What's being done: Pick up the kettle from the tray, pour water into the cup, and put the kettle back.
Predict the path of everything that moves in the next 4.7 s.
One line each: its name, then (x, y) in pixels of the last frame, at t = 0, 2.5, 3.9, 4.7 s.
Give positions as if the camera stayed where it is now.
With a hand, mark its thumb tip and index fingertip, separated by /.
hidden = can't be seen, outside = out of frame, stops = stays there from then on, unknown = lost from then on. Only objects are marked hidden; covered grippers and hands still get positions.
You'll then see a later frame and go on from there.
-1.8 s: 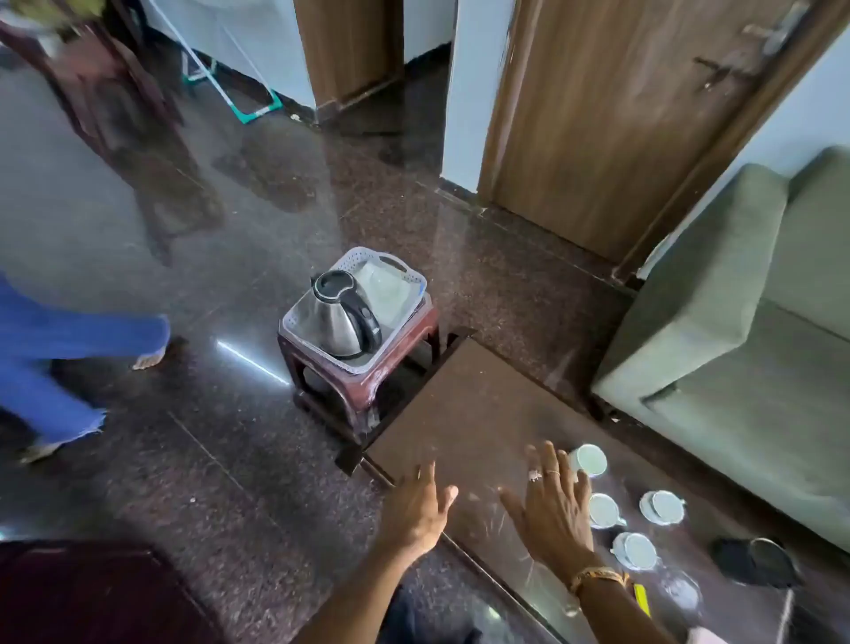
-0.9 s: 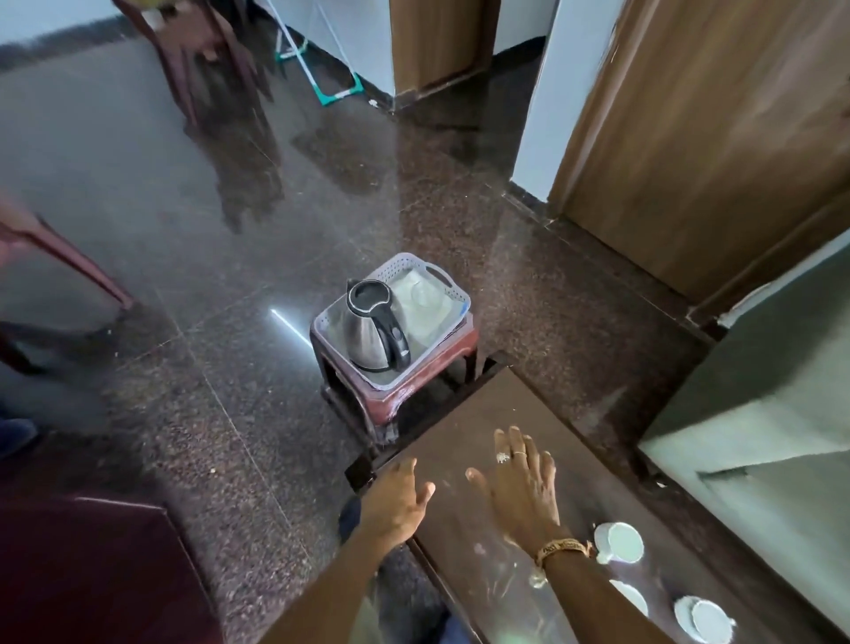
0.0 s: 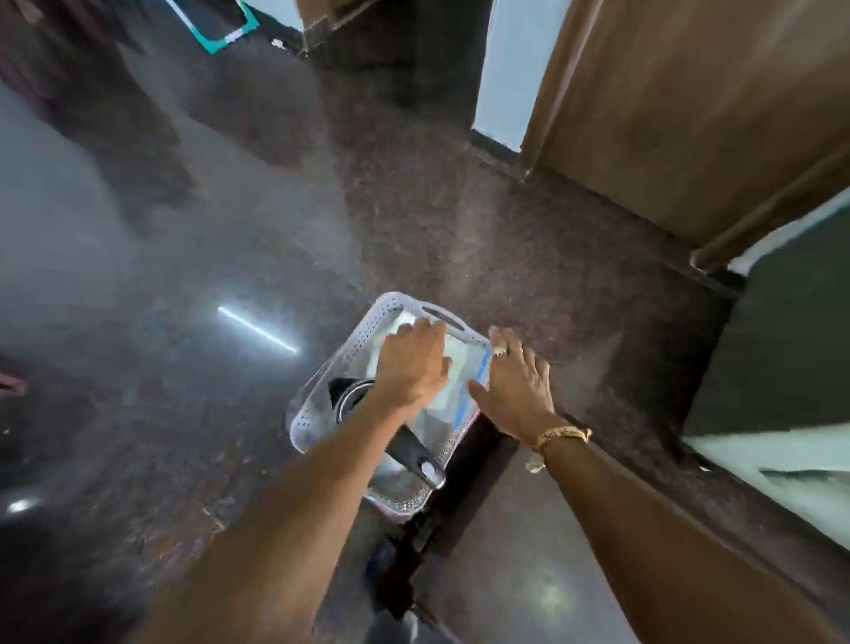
clear drinking glass: hidden (640, 568) (622, 565) (622, 565)
left hand: (448, 356)/(439, 328) (648, 576)/(648, 529) (524, 542)/(494, 473) (299, 399)/(329, 405)
right hand: (468, 383)/(495, 331) (630, 590)/(646, 533) (589, 552)/(623, 448) (397, 493)/(420, 463)

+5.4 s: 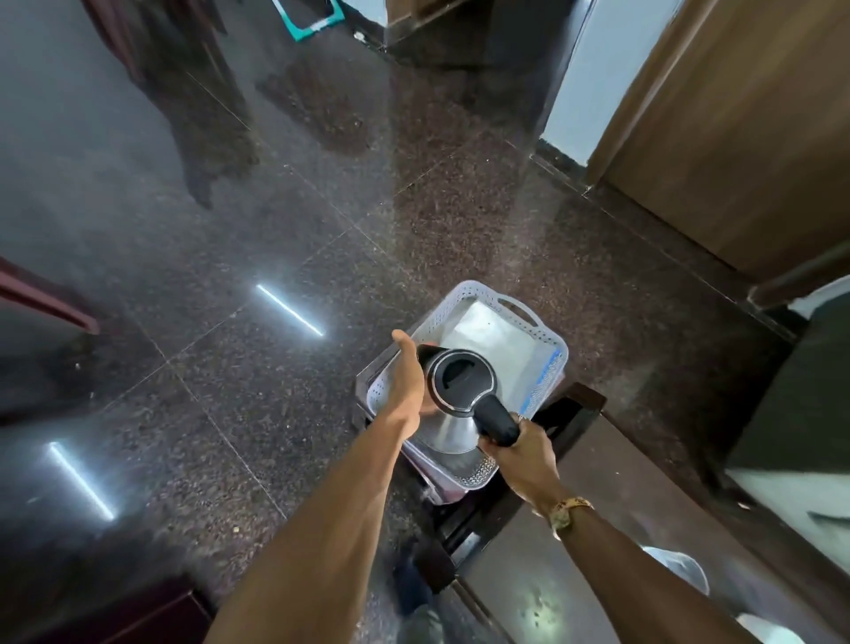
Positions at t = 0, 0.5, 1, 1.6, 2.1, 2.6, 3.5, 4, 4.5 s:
steel electric kettle with black handle: (458, 401) (532, 373) (710, 533) outside outside outside outside outside outside
left hand: (398, 327)/(451, 356) (513, 254)/(563, 319) (765, 436)/(800, 509) (823, 642)/outside outside outside (692, 609)/(715, 643) (677, 605)/outside (678, 607)/outside
right hand: (477, 443)/(490, 434) (588, 387)/(592, 455) outside/(808, 627) outside unknown

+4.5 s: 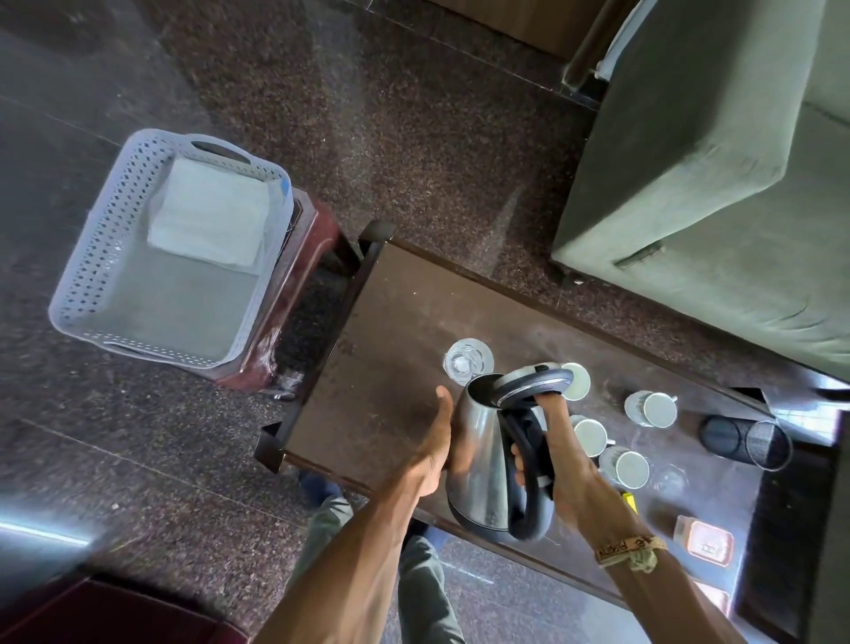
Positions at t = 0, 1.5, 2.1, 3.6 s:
right hand: (527, 396)/(506, 417) (541, 380)/(519, 443) (538, 382)/(517, 438) (542, 404)/(506, 453)

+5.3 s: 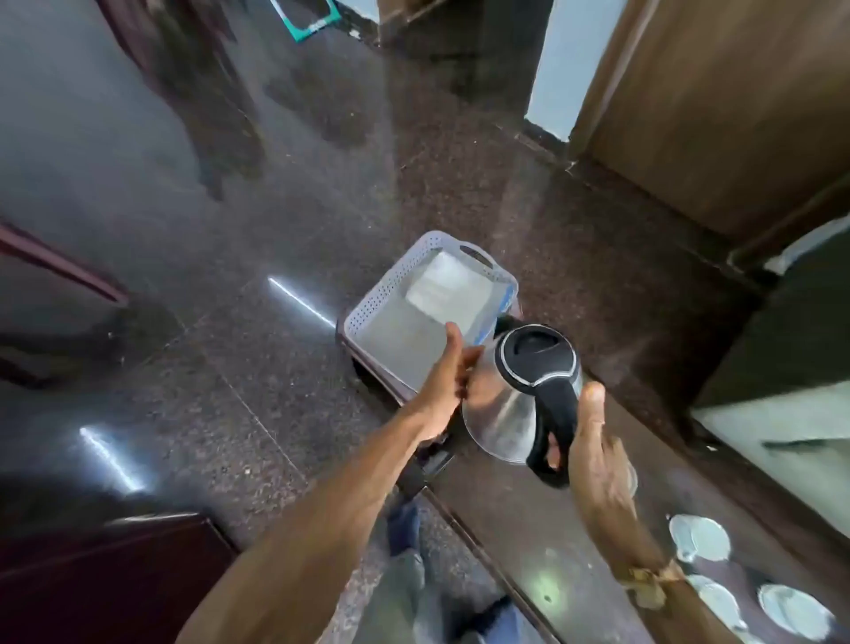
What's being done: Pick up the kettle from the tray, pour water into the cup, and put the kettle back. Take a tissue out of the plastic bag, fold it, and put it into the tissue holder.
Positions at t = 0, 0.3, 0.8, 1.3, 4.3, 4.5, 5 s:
steel electric kettle with black handle: (521, 396) (437, 317) (405, 313) (410, 322) (407, 330) stops
left hand: (461, 324)/(504, 365) (358, 251)/(416, 281) (334, 257)/(383, 274) (346, 274)/(384, 298) (589, 489)/(563, 466) (719, 566)/(674, 522) outside
right hand: (600, 397)/(541, 431) (485, 278)/(445, 326) (424, 271)/(416, 309) (430, 304)/(422, 341) (810, 612)/(813, 590) outside outside

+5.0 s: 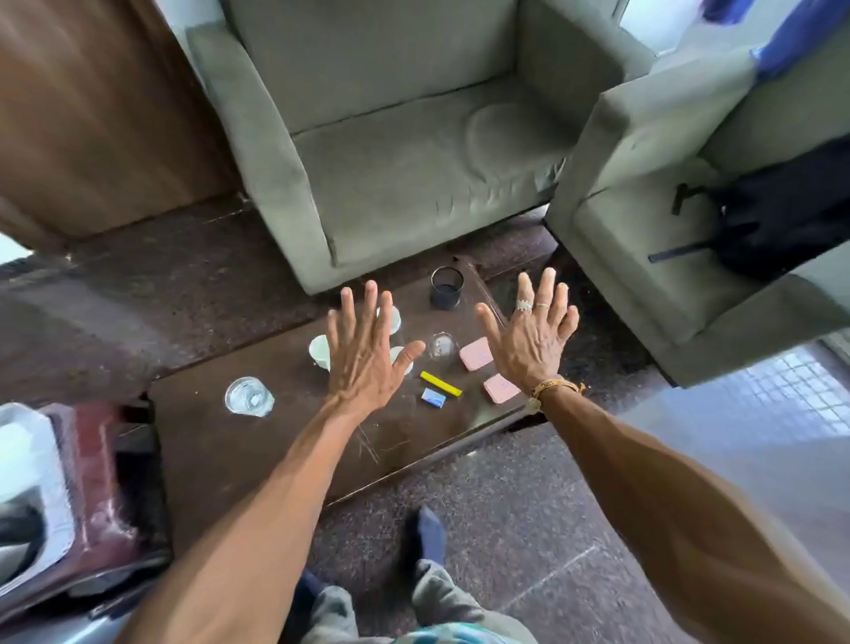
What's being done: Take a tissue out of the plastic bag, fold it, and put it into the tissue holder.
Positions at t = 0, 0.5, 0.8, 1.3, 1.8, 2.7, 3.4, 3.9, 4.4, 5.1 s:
clear zip bag of white tissues: (13, 458) (13, 458) (13, 458) (13, 458) (13, 458) (13, 458) (13, 458) (13, 458) outside (1, 465)
left hand: (417, 343)/(380, 297) (446, 349)/(415, 298) (362, 344)/(323, 303) (221, 377)/(162, 348) (70, 489)/outside outside outside outside outside outside
right hand: (483, 306)/(526, 280) (517, 323)/(564, 300) (412, 319)/(450, 280) (246, 323)/(281, 273) (51, 461)/(92, 391) outside outside outside outside/(21, 455) (8, 451)/(23, 437)

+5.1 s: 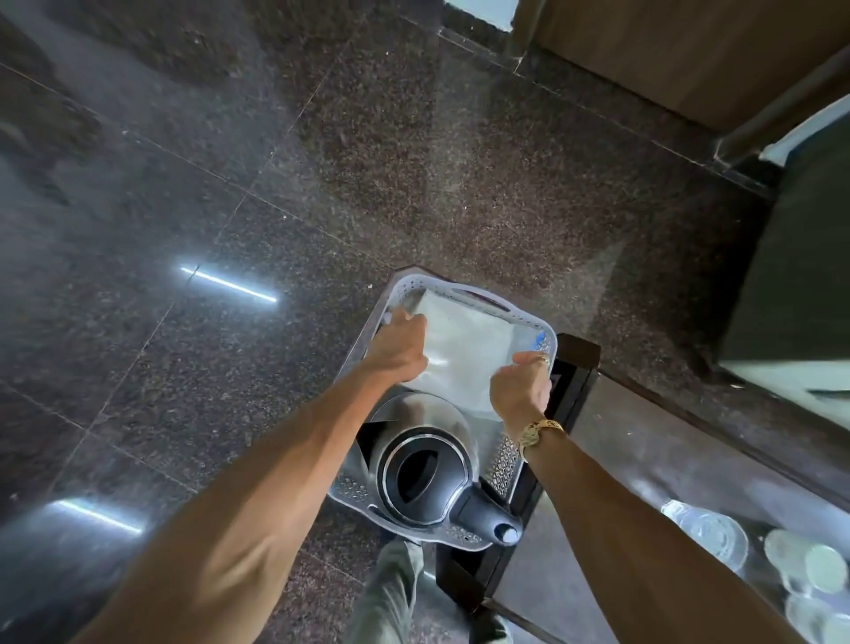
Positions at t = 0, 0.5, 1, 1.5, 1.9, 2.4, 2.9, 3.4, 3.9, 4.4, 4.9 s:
clear zip bag of white tissues: (465, 352) (457, 351) (483, 364) (495, 372) (549, 372) (620, 409) (636, 472) (630, 473) (660, 477) (712, 472) (700, 472)
left hand: (416, 355)/(415, 329) (549, 365)/(506, 364) (487, 352)/(489, 358) (514, 370)/(508, 368) (569, 296)/(573, 296) (566, 406)/(571, 375) (662, 438)/(662, 434) (680, 454)/(676, 449) (699, 464)/(689, 459) (634, 374)/(605, 368) (606, 389)/(585, 409)
right hand: (506, 374)/(515, 359) (503, 382)/(508, 377) (523, 367)/(546, 363) (542, 342)/(538, 368) (581, 332)/(576, 358) (712, 391)/(685, 406) (722, 444)/(700, 433) (674, 457)/(684, 418) (692, 446)/(718, 434) (794, 423)/(782, 431) (840, 460)/(823, 484)

